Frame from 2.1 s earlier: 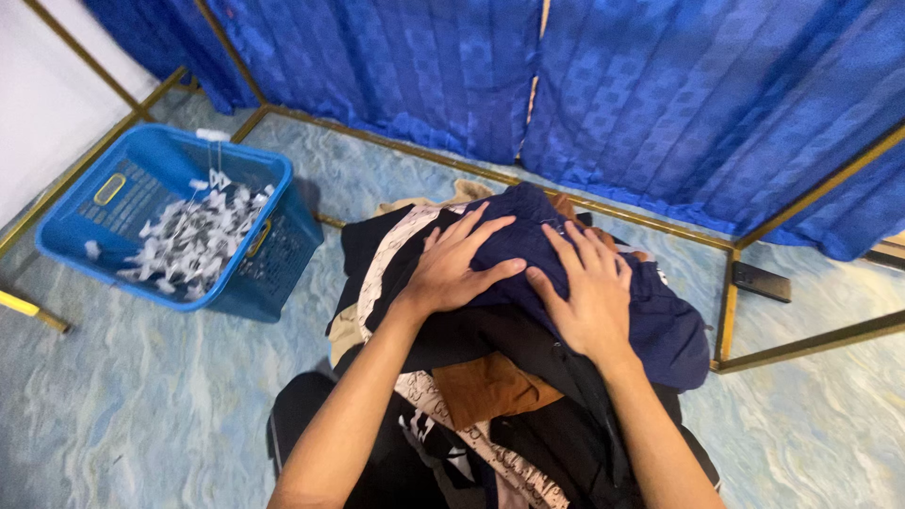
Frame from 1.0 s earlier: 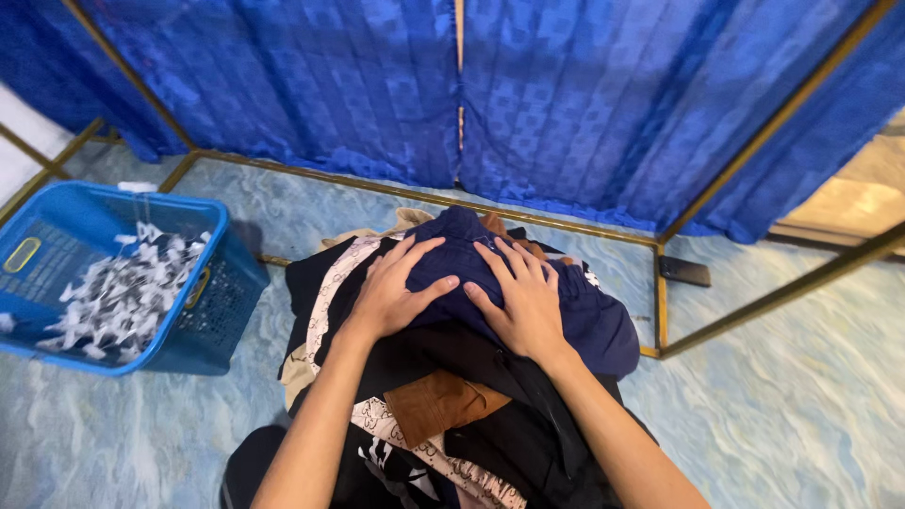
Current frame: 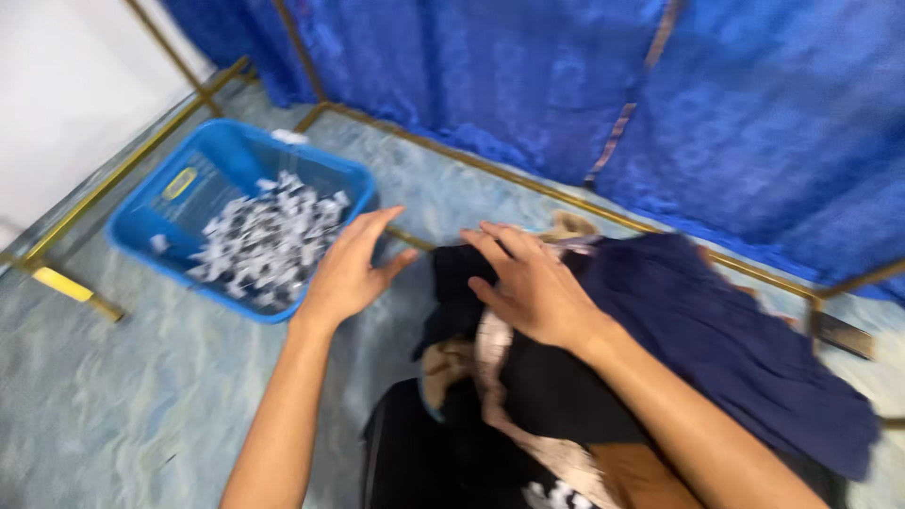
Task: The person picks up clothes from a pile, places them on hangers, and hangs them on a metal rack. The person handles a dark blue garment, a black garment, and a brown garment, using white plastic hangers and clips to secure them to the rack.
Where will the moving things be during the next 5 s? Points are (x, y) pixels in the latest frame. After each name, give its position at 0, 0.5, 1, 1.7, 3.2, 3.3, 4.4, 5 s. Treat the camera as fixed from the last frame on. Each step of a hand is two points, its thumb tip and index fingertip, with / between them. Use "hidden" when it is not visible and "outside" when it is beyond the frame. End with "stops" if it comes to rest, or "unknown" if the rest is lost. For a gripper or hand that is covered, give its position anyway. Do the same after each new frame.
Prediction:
blue plastic basket: (243, 219) (254, 224) (260, 227) (297, 258) (292, 232) stops
white clip hanger: hidden hidden hidden hidden (288, 293) (289, 285) (575, 261) (614, 303)
left hand: (413, 257)/(398, 206) (325, 304)/(315, 292) (350, 322)/(344, 308) (310, 316)/(320, 307) (250, 286)/(249, 284) (239, 286)/(250, 278) (490, 222)/(501, 214) (579, 261)/(585, 240)
right hand: (474, 287)/(467, 232) (376, 276)/(358, 238) (347, 292)/(339, 275) (395, 301)/(386, 284) (346, 277)/(335, 271) (348, 263)/(341, 255) (625, 285)/(624, 271) (611, 316)/(638, 318)

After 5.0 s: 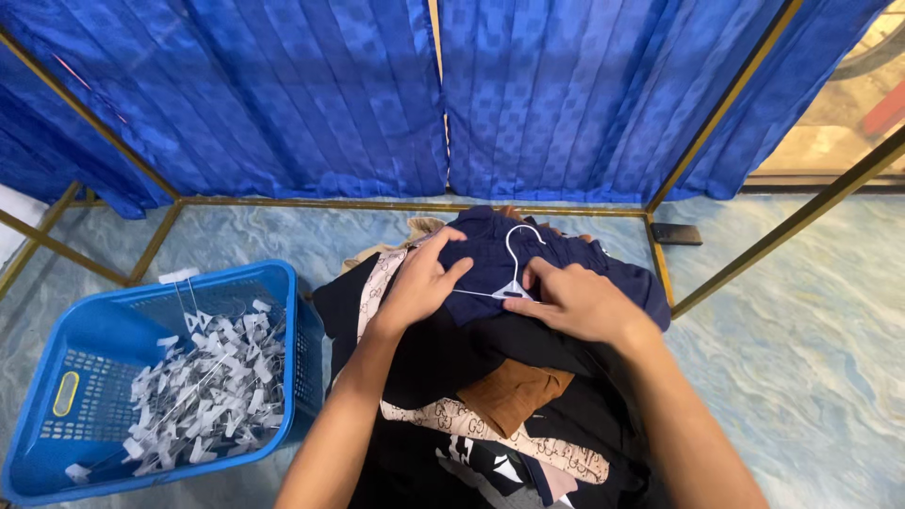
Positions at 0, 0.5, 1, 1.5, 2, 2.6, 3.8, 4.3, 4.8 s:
white clip hanger: (512, 290) (542, 258) (515, 277) (557, 279) (566, 233) (554, 226) (899, 84) outside outside
navy blue shorts: (530, 266) (530, 266) (505, 277) (557, 274) (549, 267) (516, 273) (453, 194) (669, 150) (716, 91)
left hand: (466, 263)/(462, 240) (427, 258)/(432, 248) (444, 287)/(445, 279) (448, 312)/(434, 273) (438, 285)/(433, 261) (442, 296)/(434, 272) (289, 7)/(294, 11) outside outside
right hand: (515, 304)/(538, 292) (546, 268)/(554, 274) (527, 281)/(540, 250) (447, 284)/(447, 255) (461, 248)/(458, 244) (454, 269)/(453, 244) (652, 138)/(643, 99) outside outside

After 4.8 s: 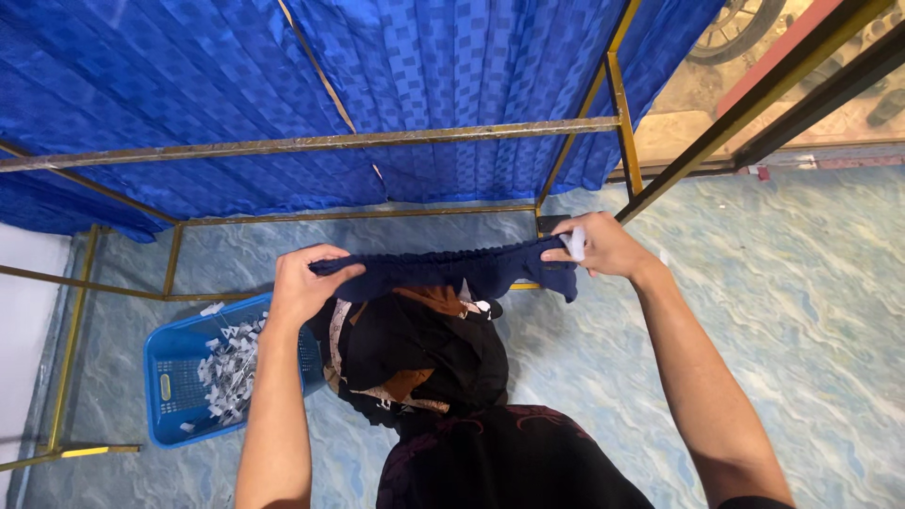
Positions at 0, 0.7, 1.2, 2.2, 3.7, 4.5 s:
white clip hanger: (575, 245) (525, 261) (437, 264) (428, 267) (278, 195) (296, 242)
navy blue shorts: (452, 271) (411, 273) (374, 293) (379, 303) (246, 269) (292, 286)
left hand: (358, 269)/(349, 254) (396, 259)/(397, 241) (381, 258)/(381, 250) (400, 259)/(399, 253) (189, 219)/(189, 210) (222, 268)/(226, 257)
right hand: (544, 261)/(551, 246) (516, 285)/(515, 251) (421, 270)/(425, 251) (407, 268)/(419, 258) (322, 284)/(326, 261) (367, 243)/(368, 218)

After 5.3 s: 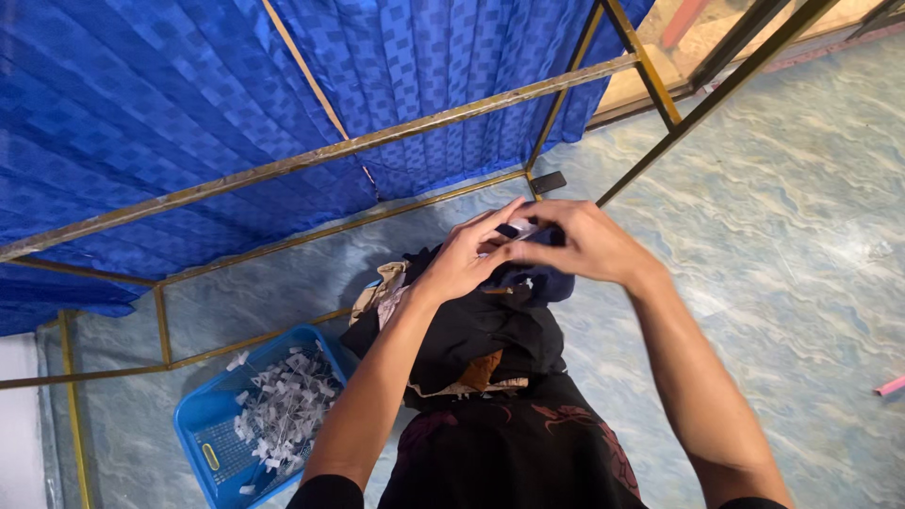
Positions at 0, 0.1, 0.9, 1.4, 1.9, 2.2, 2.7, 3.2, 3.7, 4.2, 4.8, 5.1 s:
white clip hanger: (512, 232) (520, 226) (581, 202) (588, 201) (590, 208) (590, 193) (575, 218) (579, 197) (593, 175) (604, 170) (611, 145) (599, 119)
navy blue shorts: (534, 271) (533, 258) (621, 221) (612, 226) (616, 238) (609, 238) (617, 234) (619, 231) (594, 181) (601, 200) (606, 208) (591, 155)
left hand: (513, 250)/(518, 199) (516, 241)/(522, 204) (581, 199)/(581, 186) (590, 201)/(586, 187) (598, 207)/(594, 190) (597, 202)/(590, 171) (560, 242)/(561, 204) (572, 205)/(568, 201) (591, 198)/(598, 169) (604, 171)/(604, 161) (584, 178)/(588, 172) (580, 191)/(580, 187)
right hand: (525, 261)/(521, 215) (548, 268)/(527, 198) (626, 182)/(618, 172) (619, 187)/(609, 179) (621, 186)/(614, 177) (608, 208)/(600, 183) (648, 199)/(643, 186) (646, 192)/(642, 182) (591, 241)/(585, 231) (615, 237)/(612, 218) (612, 190)/(614, 187) (598, 172)/(602, 164)

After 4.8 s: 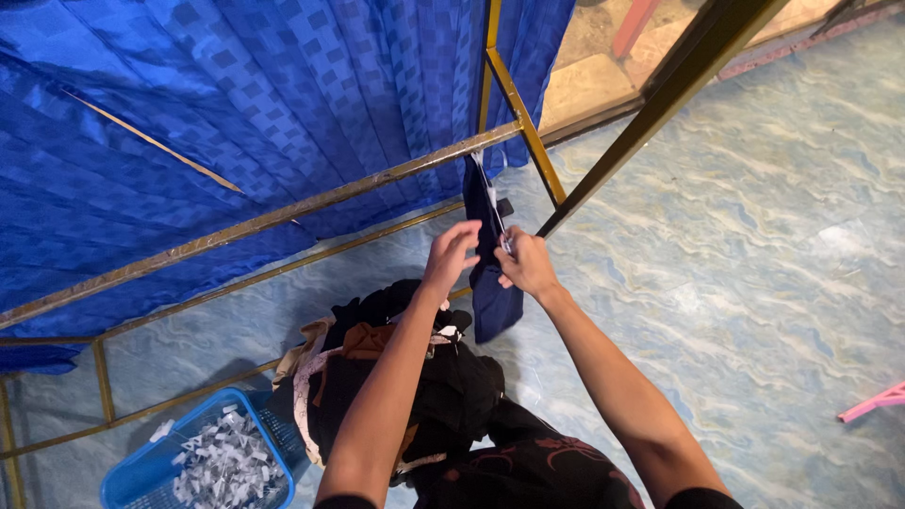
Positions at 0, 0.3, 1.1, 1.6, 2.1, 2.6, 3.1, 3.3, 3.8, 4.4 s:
white clip hanger: (492, 201) (488, 166) (454, 172) stops
navy blue shorts: (491, 269) (484, 204) (466, 194) stops
black garment: (445, 389) (445, 389) (445, 389) (445, 389) (413, 375) (400, 356) (394, 404) (389, 390) (395, 390) (376, 373)
left hand: (470, 234)/(480, 224) (454, 256)/(460, 248) (355, 333)/(358, 327) (360, 418)/(358, 405) (369, 432)/(367, 419) (338, 414)/(324, 398) (316, 418)/(318, 411) (315, 423)/(317, 414) (303, 439)/(310, 420) (310, 436)/(297, 415)
right hand: (497, 248)/(500, 244) (493, 223)/(497, 213) (436, 306)/(432, 297) (401, 424)/(388, 411) (403, 398)/(403, 385) (349, 403)/(346, 395) (333, 419)/(340, 409) (326, 425)/(331, 412) (324, 430)/(334, 421) (306, 433)/(317, 430)

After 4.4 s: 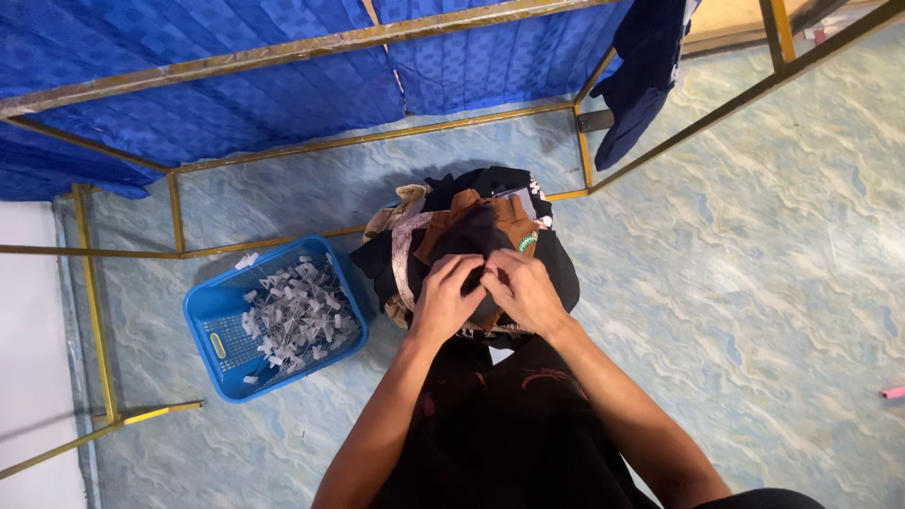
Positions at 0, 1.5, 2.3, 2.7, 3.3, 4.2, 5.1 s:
black garment: (481, 262) (483, 251) (484, 270) (469, 250) (470, 287) (467, 276) (474, 285)
left hand: (485, 281)/(480, 257) (460, 294)/(481, 220) (480, 271)/(469, 259) (490, 270)/(475, 248) (488, 275)/(474, 256) (470, 287)/(465, 278) (472, 272)/(473, 270)
right hand: (486, 276)/(495, 276) (509, 284)/(513, 262) (487, 260)/(485, 238) (496, 258)/(493, 248) (501, 264)/(500, 255) (492, 266)/(500, 243) (491, 272)/(497, 251)

